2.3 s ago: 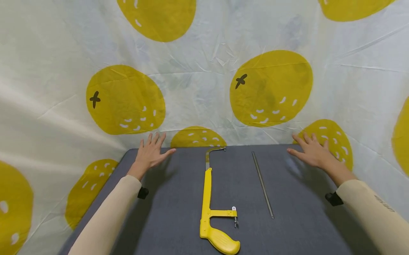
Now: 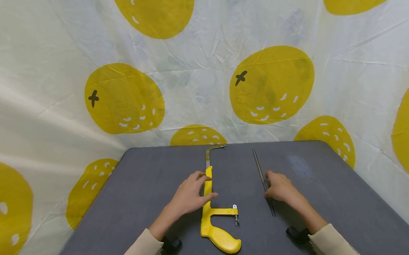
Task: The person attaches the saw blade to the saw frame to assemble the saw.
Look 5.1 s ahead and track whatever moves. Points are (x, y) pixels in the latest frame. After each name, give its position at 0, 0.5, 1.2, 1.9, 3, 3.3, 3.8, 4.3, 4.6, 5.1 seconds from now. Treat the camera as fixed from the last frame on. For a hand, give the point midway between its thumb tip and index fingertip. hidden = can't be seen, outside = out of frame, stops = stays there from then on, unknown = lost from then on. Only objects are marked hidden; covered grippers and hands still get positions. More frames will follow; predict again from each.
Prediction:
thin metal saw blade: (263, 182) (263, 182) (262, 181) (261, 180) (246, 172) (240, 173) (236, 176) stops
left hand: (218, 189) (228, 200) (228, 217) stops
right hand: (270, 187) (270, 186) (268, 186) (267, 187) (254, 183) (250, 184) (245, 186) stops

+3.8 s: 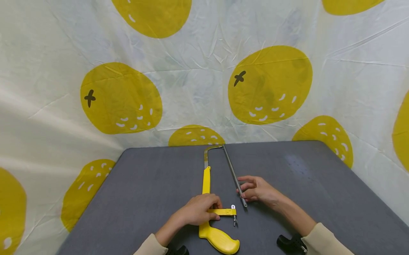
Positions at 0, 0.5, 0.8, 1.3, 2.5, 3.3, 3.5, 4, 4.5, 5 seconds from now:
right hand: (244, 187) (243, 188) (243, 188) (243, 188) (236, 197) (234, 196) (234, 197) (235, 197) (243, 210) (243, 225)

